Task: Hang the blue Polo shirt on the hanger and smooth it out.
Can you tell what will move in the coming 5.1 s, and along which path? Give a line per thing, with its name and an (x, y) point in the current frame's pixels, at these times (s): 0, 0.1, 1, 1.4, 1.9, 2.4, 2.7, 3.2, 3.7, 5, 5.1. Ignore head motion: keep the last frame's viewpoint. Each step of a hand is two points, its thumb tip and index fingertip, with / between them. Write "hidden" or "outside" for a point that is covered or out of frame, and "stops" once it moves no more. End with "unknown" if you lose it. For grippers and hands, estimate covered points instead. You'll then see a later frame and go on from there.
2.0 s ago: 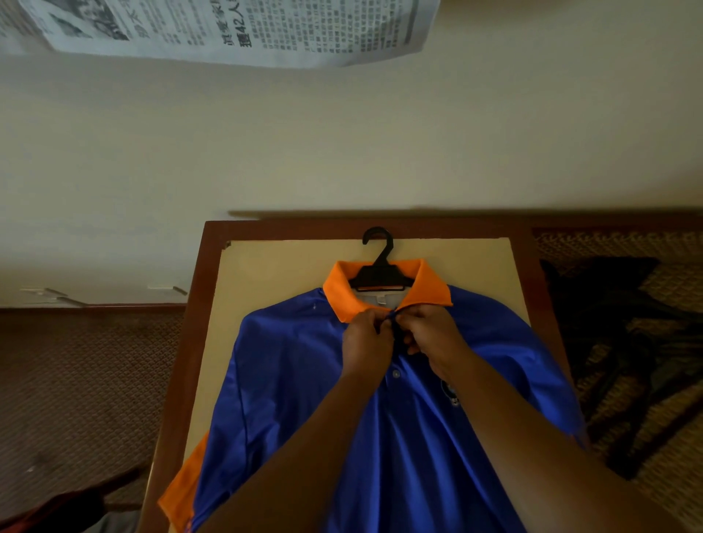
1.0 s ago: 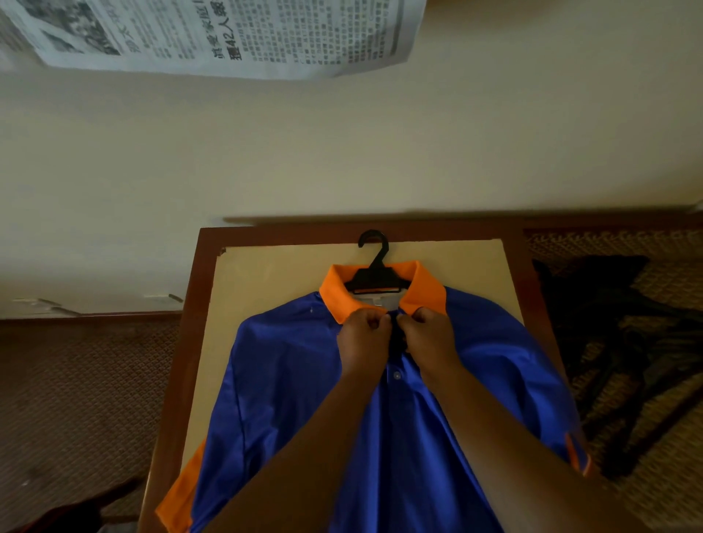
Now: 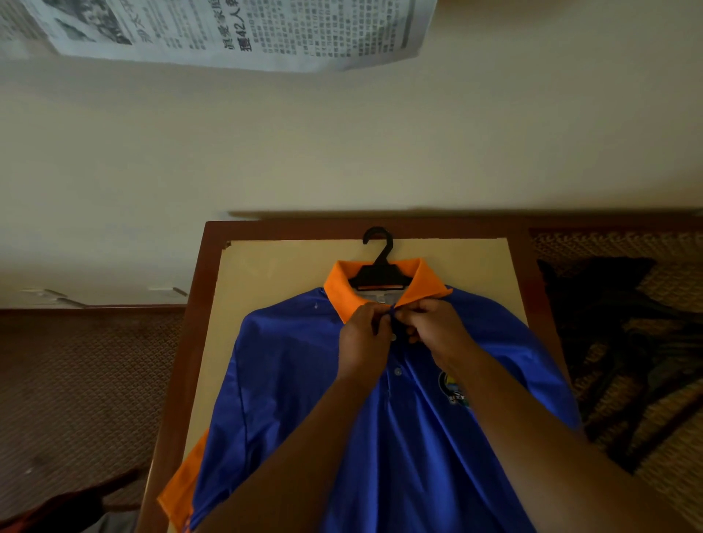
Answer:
blue polo shirt with orange collar: (390, 418) (391, 417) (386, 411) (389, 410) (390, 419) (389, 418) (389, 423) (391, 448) (398, 490) (421, 505) (422, 515)
black plastic hanger: (379, 273) (379, 273) (373, 274) (378, 265) (393, 294) stops
left hand: (383, 312)/(390, 309) (377, 312)/(387, 314) (371, 336)/(341, 305) (371, 340)/(341, 306) (413, 352)/(400, 314) (467, 393)/(444, 351) (468, 400)/(449, 345) (473, 511)/(444, 459) outside/(461, 503) outside outside
right hand: (398, 311)/(395, 317) (398, 312)/(395, 318) (384, 288)/(370, 252) (391, 277)/(377, 249) (491, 350)/(496, 330) (549, 382)/(552, 379) (649, 378)/(651, 354) (542, 482)/(552, 443) outside outside/(527, 485) outside/(513, 501)

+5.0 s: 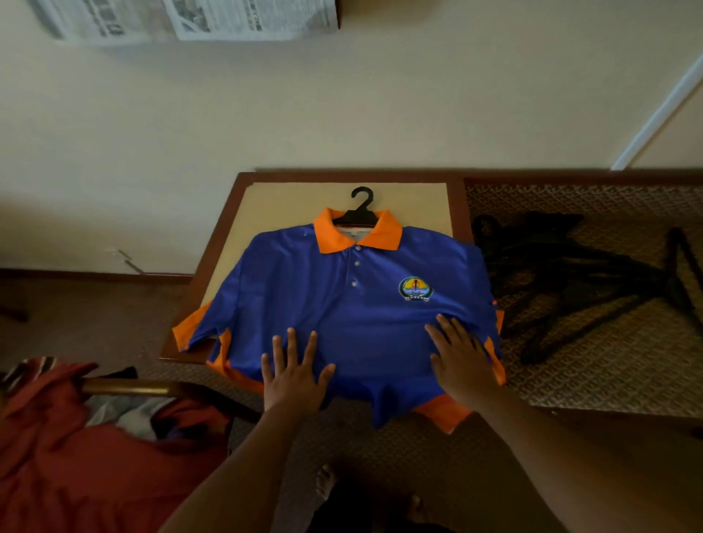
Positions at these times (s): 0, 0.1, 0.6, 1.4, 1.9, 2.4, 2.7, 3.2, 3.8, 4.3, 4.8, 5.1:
blue polo shirt with orange collar: (351, 313) (349, 313) (338, 305) (317, 293) (323, 295) (326, 296) (327, 301) (343, 310) (339, 280) (346, 293) (343, 293) (340, 287)
black plastic hanger: (358, 217) (358, 217) (358, 217) (358, 217) (358, 217) (358, 217) (358, 217) (352, 220) (348, 197) (351, 202) (350, 197) (353, 177)
left hand: (332, 360)/(308, 328) (325, 354)/(301, 322) (257, 328)/(256, 317) (127, 302)/(135, 303) (136, 300)/(141, 280) (226, 278)/(225, 255) (258, 253)/(250, 240) (344, 269)/(329, 247) (337, 238)/(325, 217) (314, 208)/(311, 203) (310, 207)/(308, 204) (311, 191)/(305, 191)
right hand: (431, 351)/(434, 323) (415, 345)/(421, 329) (329, 323)/(354, 308) (254, 275)/(286, 257) (266, 281)/(284, 254) (281, 268)/(303, 247) (297, 258)/(313, 262) (351, 227)/(351, 197) (352, 199)/(355, 179) (378, 211)/(388, 204) (377, 207)/(389, 205) (381, 190)/(397, 197)

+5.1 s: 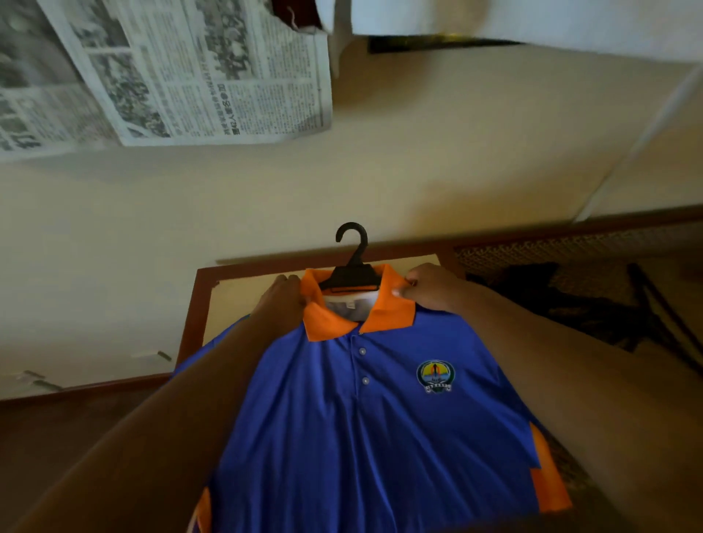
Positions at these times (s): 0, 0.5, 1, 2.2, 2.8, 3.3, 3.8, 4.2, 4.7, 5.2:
blue polo shirt with orange collar: (368, 418) (427, 514) outside outside hidden hidden hidden hidden hidden outside
black plastic hanger: (353, 275) (482, 303) outside hidden hidden hidden hidden hidden hidden hidden
left hand: (305, 298)/(296, 296) (392, 302)/(372, 297) outside outside unknown
right hand: (392, 290)/(413, 297) (558, 359)/(605, 388) outside unknown

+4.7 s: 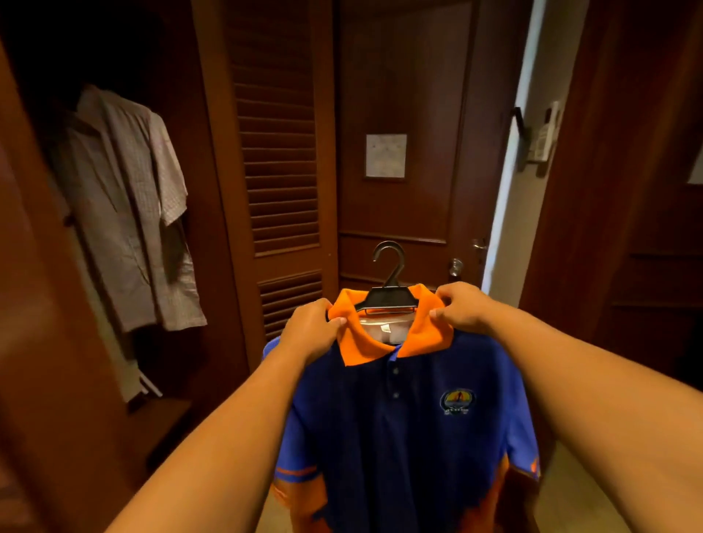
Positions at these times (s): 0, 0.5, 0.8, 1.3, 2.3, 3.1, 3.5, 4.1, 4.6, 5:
blue polo shirt with orange collar: (401, 434) (311, 319) (243, 274) (159, 197) (91, 139) (83, 142) (97, 151) (138, 172) (167, 190) (167, 190)
black plastic hanger: (388, 297) (286, 228) (214, 191) (118, 118) (58, 72) (57, 84) (62, 86) (98, 90) hidden hidden
left hand: (343, 316)/(337, 315) (255, 247)/(249, 250) (182, 210)/(173, 209) (77, 130)/(66, 127) (20, 95)/(20, 99) unknown
right hand: (429, 315)/(434, 311) (315, 237)/(317, 233) (247, 200)/(248, 197) (160, 134)/(163, 131) (96, 79)/(97, 75) (89, 85)/(88, 78) (100, 88)/(100, 89) (112, 101)/(110, 97) (141, 232)/(132, 226) (235, 407)/(216, 406)

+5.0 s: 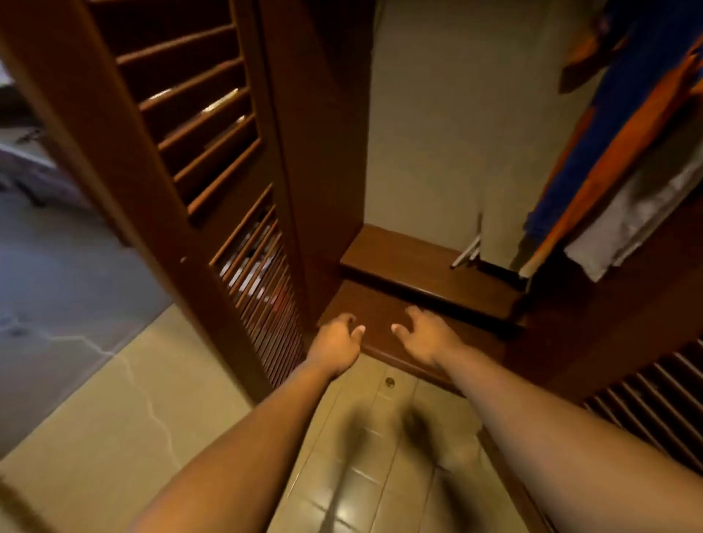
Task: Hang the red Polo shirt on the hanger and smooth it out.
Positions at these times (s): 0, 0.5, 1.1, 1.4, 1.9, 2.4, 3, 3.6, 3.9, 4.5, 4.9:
black plastic hanger: hidden hidden hidden hidden (60, 121) (60, 121) (60, 121) (60, 121) (60, 121) (57, 121) (25, 102)
left hand: (360, 325)/(353, 318) (224, 415)/(215, 407) (27, 384)/(16, 382) (8, 314)/(1, 314) (6, 210)/outside outside outside outside (22, 113)/(24, 116) (38, 124)/(42, 124) (3, 105)/(5, 107)
right hand: (392, 323)/(407, 307) (248, 412)/(262, 386) (41, 365)/(69, 345) (32, 298)/(58, 285) (22, 200)/(42, 195) outside/(0, 145) outside (10, 93)/(26, 95) (44, 104)/(58, 106) (68, 116)/(73, 118) (35, 99)/(41, 101)

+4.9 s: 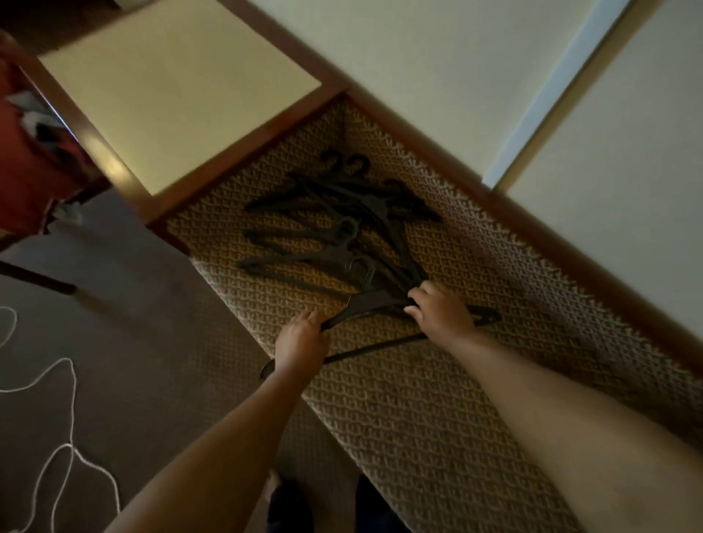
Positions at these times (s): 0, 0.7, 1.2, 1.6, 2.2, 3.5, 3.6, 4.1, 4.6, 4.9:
black plastic hanger: (371, 301) (132, 175) (103, 78) (149, 39) (207, 26) (245, 34) (245, 34) (245, 34) hidden hidden
red polo shirt: (24, 159) (24, 159) (24, 159) (24, 159) (24, 159) (24, 159) (24, 159) (24, 159) (68, 178) (91, 197)
left hand: (326, 326)/(324, 320) (64, 187)/(71, 184) (44, 76)/(50, 76) (105, 26)/(111, 31) (174, 8)/(182, 15) (169, 8)/outside (143, 5)/outside outside outside outside
right hand: (406, 305)/(410, 293) (163, 184)/(183, 177) (129, 89)/(144, 95) (165, 54)/(174, 55) (217, 50)/(223, 47) (195, 21)/(217, 14) (167, 15)/(191, 9) outside/(14, 3) outside outside

